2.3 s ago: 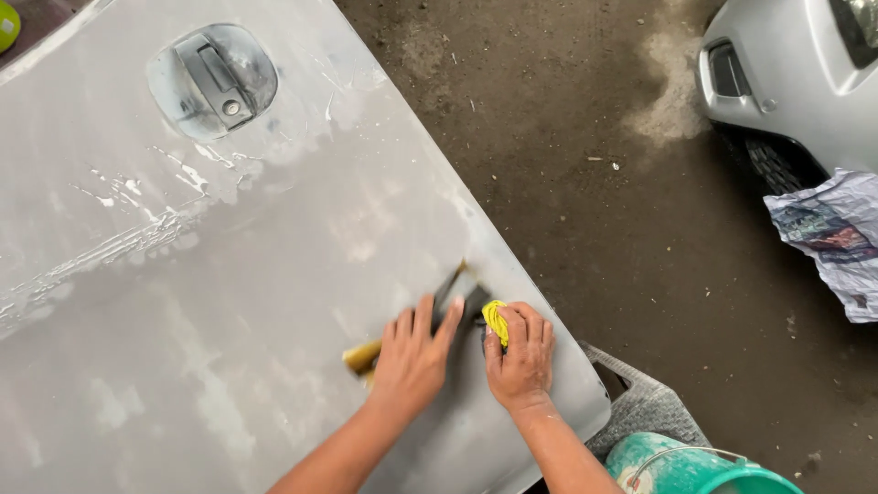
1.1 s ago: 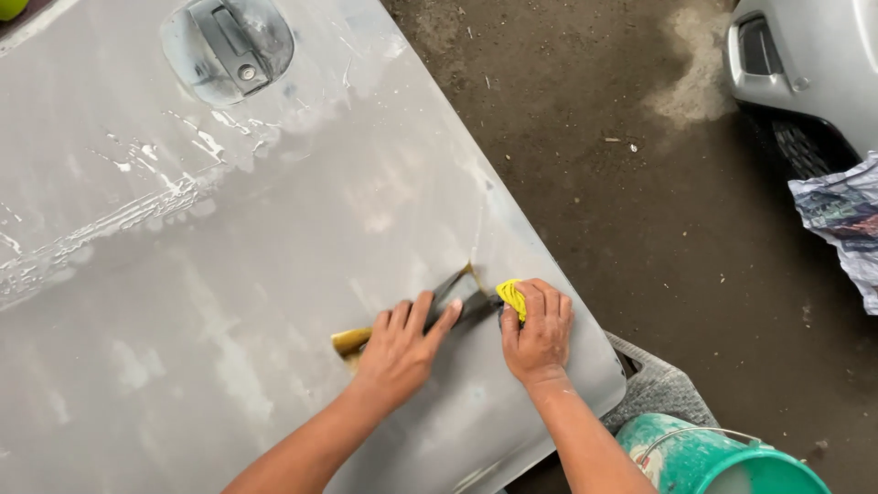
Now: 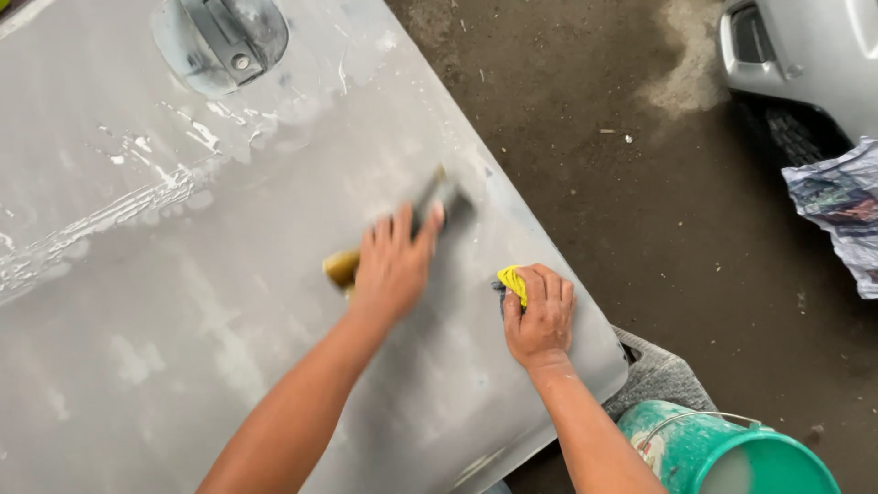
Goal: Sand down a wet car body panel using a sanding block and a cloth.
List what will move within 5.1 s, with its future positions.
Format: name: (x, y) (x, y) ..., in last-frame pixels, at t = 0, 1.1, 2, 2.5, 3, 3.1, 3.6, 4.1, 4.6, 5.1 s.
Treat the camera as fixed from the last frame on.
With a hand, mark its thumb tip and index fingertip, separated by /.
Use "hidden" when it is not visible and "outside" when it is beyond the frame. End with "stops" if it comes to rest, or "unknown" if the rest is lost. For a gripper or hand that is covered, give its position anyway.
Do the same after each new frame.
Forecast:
dark sanding block with yellow-backed sandpaper: (401, 236) (392, 172) (488, 355) (552, 301) (545, 312) (564, 298) (518, 328) (424, 406) (476, 353) (489, 220)
yellow and dark grey cloth: (512, 285) (514, 286) (604, 349) (605, 353) (602, 352) (604, 353) (603, 351) (606, 354) (601, 355) (595, 353)
left hand: (425, 245)/(437, 207) (424, 178)/(425, 135) (495, 378)/(534, 346) (569, 319)/(600, 288) (557, 330)/(596, 304) (568, 319)/(608, 292) (535, 348)/(569, 323) (430, 433)/(469, 406) (480, 375)/(524, 351) (515, 233)/(536, 199)
right hand: (510, 293)/(518, 270) (512, 292)/(519, 272) (600, 346)/(619, 338) (603, 349)/(621, 343) (602, 350)/(618, 343) (603, 351)/(621, 343) (603, 351)/(620, 341) (604, 351)/(622, 343) (598, 351)/(616, 343) (590, 349)/(608, 340)

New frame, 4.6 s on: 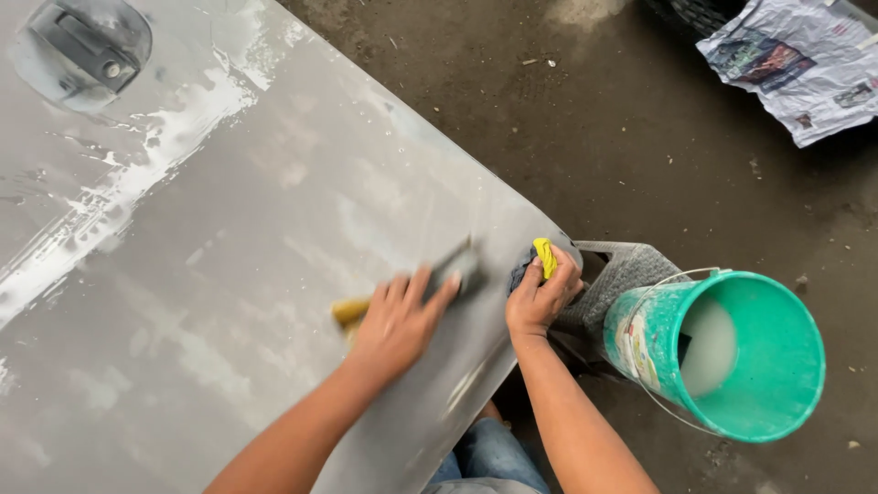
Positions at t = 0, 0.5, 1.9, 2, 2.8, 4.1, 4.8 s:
dark sanding block with yellow-backed sandpaper: (410, 292) (386, 166) (399, 199) (385, 288) (218, 475) outside outside
yellow and dark grey cloth: (539, 263) (530, 263) (527, 266) (525, 267) (367, 290) (448, 358) (405, 412)
left hand: (422, 313)/(453, 276) (416, 171)/(421, 131) (418, 217)/(439, 178) (399, 309)/(429, 276) (254, 472)/(240, 441) outside outside
right hand: (536, 261)/(549, 247) (526, 261)/(538, 246) (522, 266)/(534, 250) (519, 268)/(532, 252) (363, 301)/(367, 279) (433, 360)/(448, 347) (390, 420)/(407, 405)

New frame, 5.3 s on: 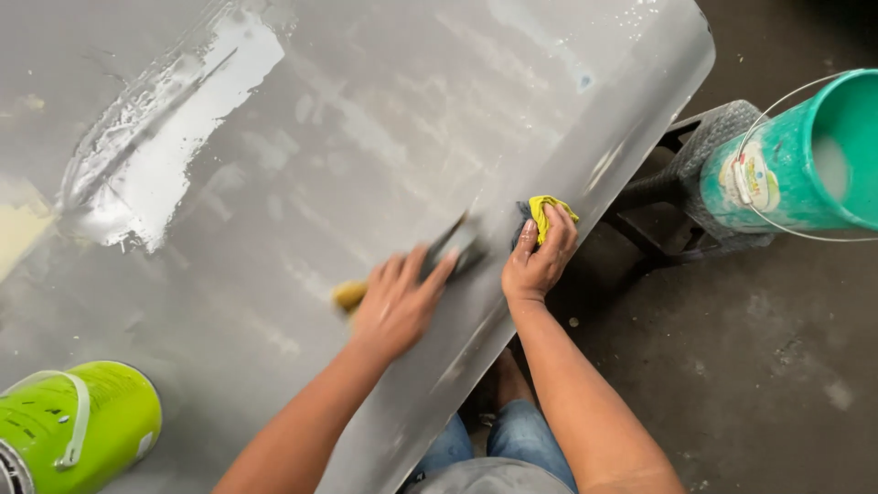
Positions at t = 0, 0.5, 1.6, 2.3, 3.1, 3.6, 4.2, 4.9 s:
dark sanding block with yellow-backed sandpaper: (410, 272) (427, 184) (344, 358) (352, 332) (368, 340) (408, 287) (432, 219) (329, 159)
yellow and dark grey cloth: (545, 218) (540, 220) (511, 178) (501, 167) (548, 185) (545, 188) (544, 188) (404, 266)
left hand: (435, 290)/(452, 252) (460, 200)/(471, 159) (364, 372)/(388, 331) (368, 355)/(394, 315) (385, 362)/(409, 328) (423, 308)/(454, 268) (445, 229)/(464, 183) (359, 168)/(352, 125)
right hand: (529, 220)/(546, 206) (527, 219)/(544, 205) (500, 185)/(509, 163) (486, 179)/(493, 153) (538, 192)/(549, 173) (538, 187)/(550, 171) (541, 191)/(552, 174) (412, 289)/(400, 259)

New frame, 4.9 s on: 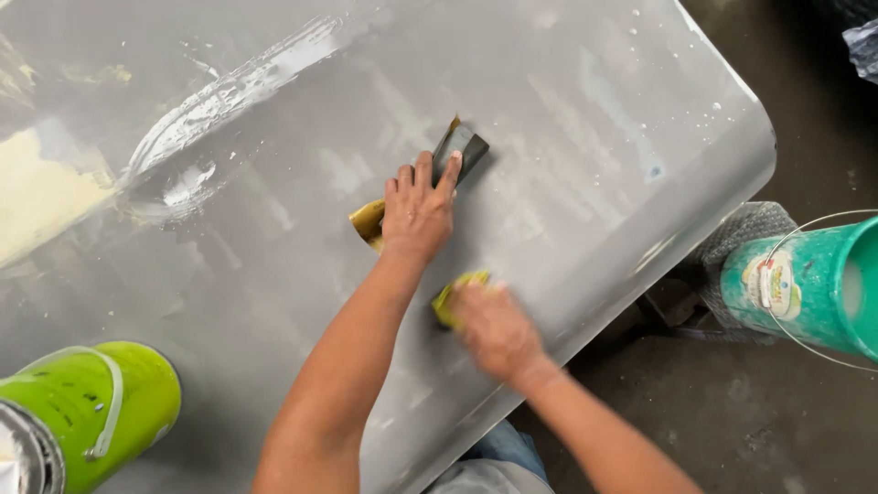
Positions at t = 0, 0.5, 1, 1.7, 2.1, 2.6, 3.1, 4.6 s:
dark sanding block with yellow-backed sandpaper: (421, 187) (383, 288) (390, 281) (410, 200) (384, 152) (208, 213) (373, 93) (437, 71)
yellow and dark grey cloth: (461, 299) (509, 215) (514, 213) (514, 214) (510, 217) (513, 216) (510, 216) (512, 139)
left hand: (446, 200)/(454, 161) (398, 302)/(420, 267) (410, 299)/(426, 262) (433, 213)/(448, 176) (409, 167)/(423, 130) (241, 217)/(228, 176) (408, 105)/(414, 70) (468, 76)/(475, 39)
right hand: (464, 323)/(460, 292) (489, 236)/(504, 205) (493, 235)/(507, 204) (491, 235)/(505, 206) (488, 234)/(503, 205) (491, 236)/(506, 207) (488, 237)/(500, 208) (499, 163)/(505, 133)

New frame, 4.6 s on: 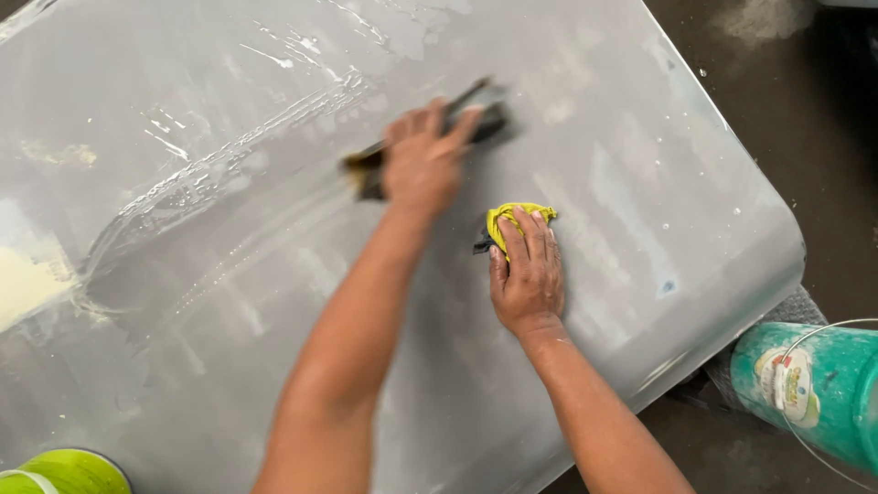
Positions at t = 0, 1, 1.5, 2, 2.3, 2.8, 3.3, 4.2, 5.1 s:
dark sanding block with yellow-backed sandpaper: (429, 144) (440, 201) (334, 216) (275, 272) (378, 191) (242, 284) (474, 164) (462, 189) (276, 408)
yellow and dark grey cloth: (512, 226) (516, 232) (517, 232) (516, 238) (516, 231) (521, 232) (525, 232) (545, 222) (389, 335)
left hand: (464, 149)/(473, 110) (472, 199)/(478, 156) (375, 211)/(368, 170) (313, 264)/(308, 225) (402, 186)/(418, 147) (285, 272)/(263, 230) (486, 157)/(493, 113) (483, 184)/(495, 144) (312, 392)/(280, 365)
right hand: (496, 251)/(503, 219) (501, 260)/(507, 225) (501, 255)/(510, 224) (501, 257)/(509, 228) (502, 255)/(507, 227) (506, 254)/(511, 226) (508, 255)/(512, 224) (523, 244)/(533, 214) (403, 371)/(379, 345)

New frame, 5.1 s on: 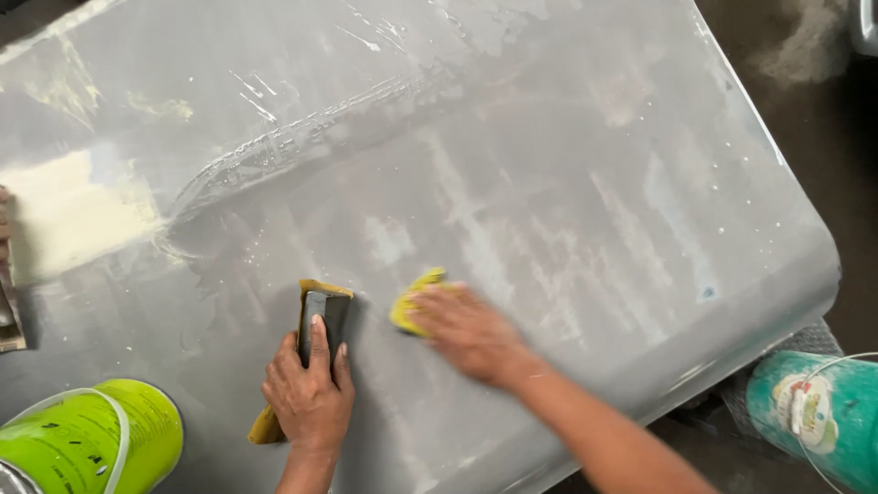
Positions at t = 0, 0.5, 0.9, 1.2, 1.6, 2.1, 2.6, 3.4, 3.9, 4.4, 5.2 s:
dark sanding block with yellow-backed sandpaper: (307, 361) (307, 358) (305, 360) (305, 360) (303, 367) (301, 365) (322, 362) (320, 359) (316, 377) outside (312, 480)
yellow and dark grey cloth: (421, 305) (409, 145) (543, 272) (636, 173) (445, 324) (457, 335) (457, 335) (457, 335) (483, 315) (372, 444) (504, 446)
left hand: (342, 351)/(316, 320) (339, 353)/(315, 321) (338, 346)/(313, 316) (338, 349)/(313, 317) (337, 353)/(312, 323) (333, 357)/(310, 326) (353, 355)/(333, 322) (352, 352)/(331, 318) (347, 370)/(332, 335) outside outside/(366, 474)
right hand: (432, 340)/(412, 312) (398, 179)/(395, 150) (536, 302)/(536, 272) (600, 179)/(635, 139) (440, 339)/(437, 284) (440, 209)/(466, 148) (498, 188)/(532, 133) (499, 227)/(542, 178) (451, 354)/(453, 314) (358, 457)/(355, 420) (480, 434)/(505, 415)

